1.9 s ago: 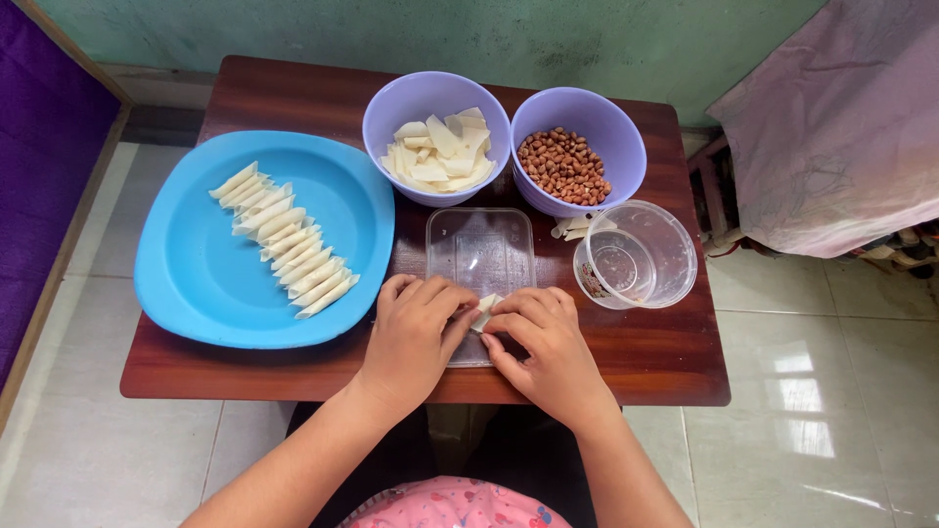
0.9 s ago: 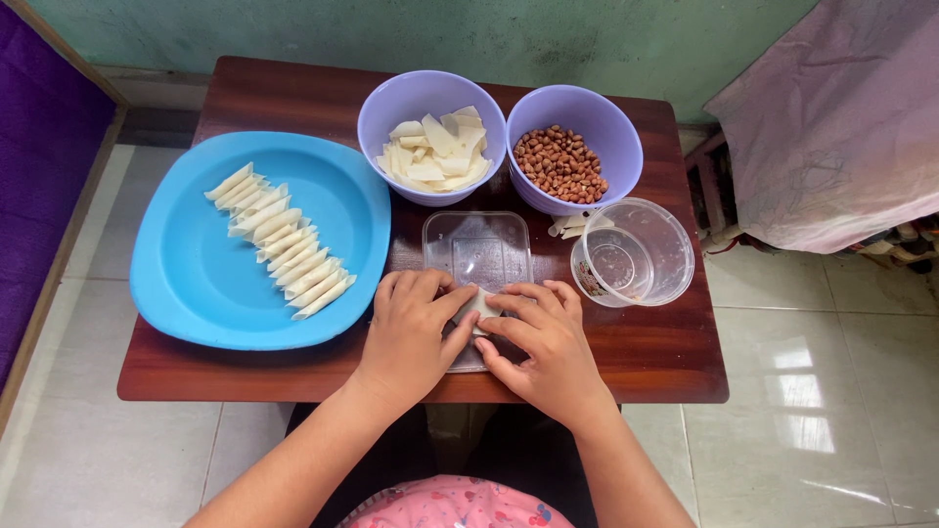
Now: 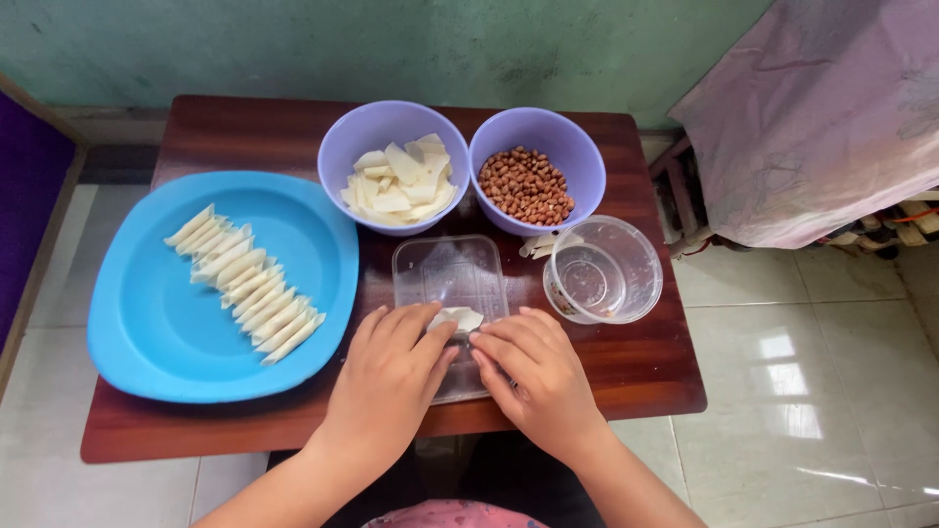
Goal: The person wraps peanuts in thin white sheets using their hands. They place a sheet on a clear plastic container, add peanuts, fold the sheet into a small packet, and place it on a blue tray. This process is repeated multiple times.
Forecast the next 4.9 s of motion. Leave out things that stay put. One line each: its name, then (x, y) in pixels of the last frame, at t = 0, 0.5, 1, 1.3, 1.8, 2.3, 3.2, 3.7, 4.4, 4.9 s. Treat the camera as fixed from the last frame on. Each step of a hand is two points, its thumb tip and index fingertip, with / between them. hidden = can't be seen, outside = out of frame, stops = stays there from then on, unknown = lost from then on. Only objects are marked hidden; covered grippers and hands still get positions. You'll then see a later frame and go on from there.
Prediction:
left hand: (453, 349)/(452, 324) (494, 228)/(491, 231) (507, 174)/(516, 172) (507, 178)/(519, 175) (502, 179)/(511, 179) (520, 196)/(509, 195) (441, 341)/(448, 338) stops
right hand: (478, 354)/(474, 342) (583, 204)/(577, 198) (567, 180)/(567, 184) (551, 179)/(553, 181) (543, 183)/(545, 189) (552, 194)/(550, 178) (477, 334)/(468, 325) (470, 345)/(461, 339) (467, 353)/(460, 350) (461, 369)/(453, 352)

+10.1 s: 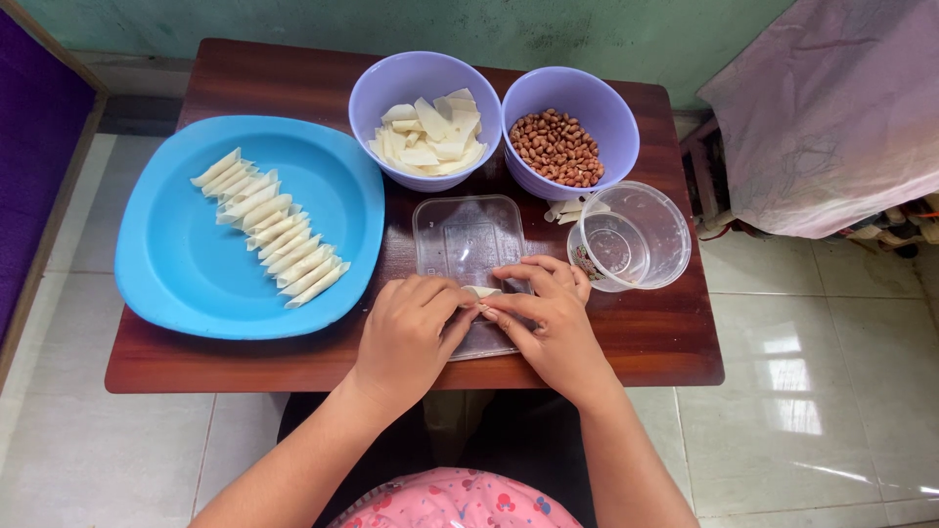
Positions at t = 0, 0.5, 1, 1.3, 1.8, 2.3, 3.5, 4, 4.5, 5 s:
right hand: (487, 313)/(481, 307) (486, 312)/(488, 306) (485, 312)/(487, 304) (486, 315)/(488, 305) (486, 310)/(488, 305) (485, 312)/(487, 299) (483, 311)/(489, 302) (484, 308)/(485, 298) (504, 316)/(499, 291) (598, 249)/(623, 266)

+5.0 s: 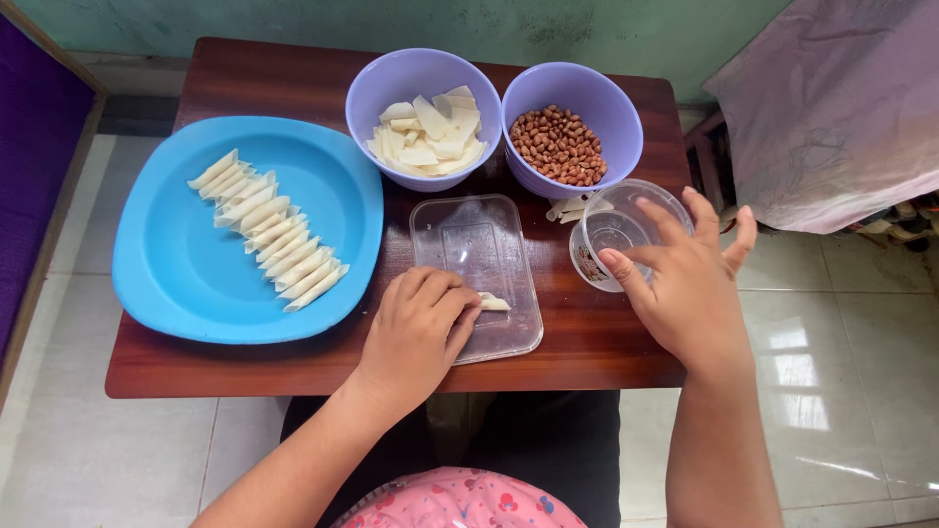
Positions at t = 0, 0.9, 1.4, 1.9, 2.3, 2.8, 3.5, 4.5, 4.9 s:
right hand: (601, 250)/(626, 266) (516, 308)/(483, 301) (518, 318)/(477, 298) (515, 318)/(485, 297) (486, 317)/(482, 299) (486, 301)/(487, 298) (480, 302)/(479, 293) stops

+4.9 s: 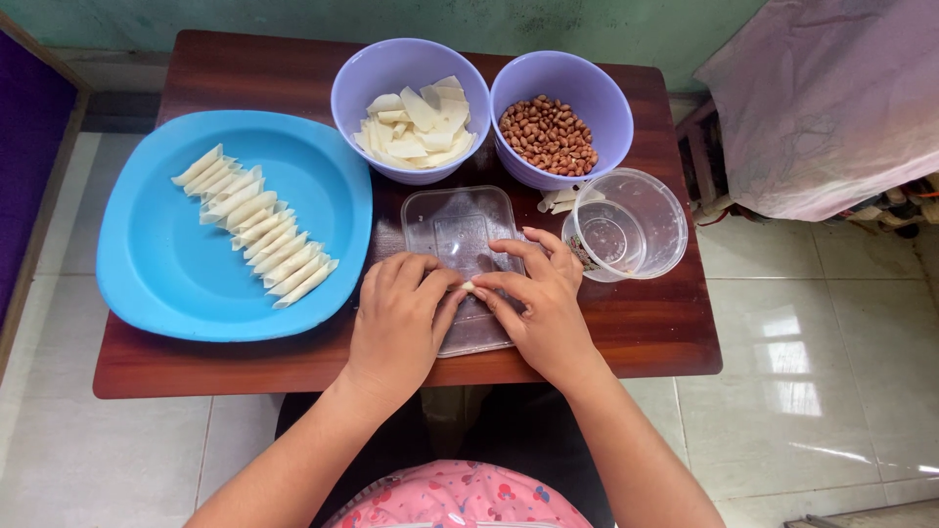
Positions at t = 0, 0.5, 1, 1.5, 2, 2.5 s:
left hand: (462, 290)/(454, 286) (461, 290)/(447, 287) (464, 292)/(454, 286) (470, 300)/(479, 277) (469, 297)/(465, 250) (469, 303)/(474, 276)

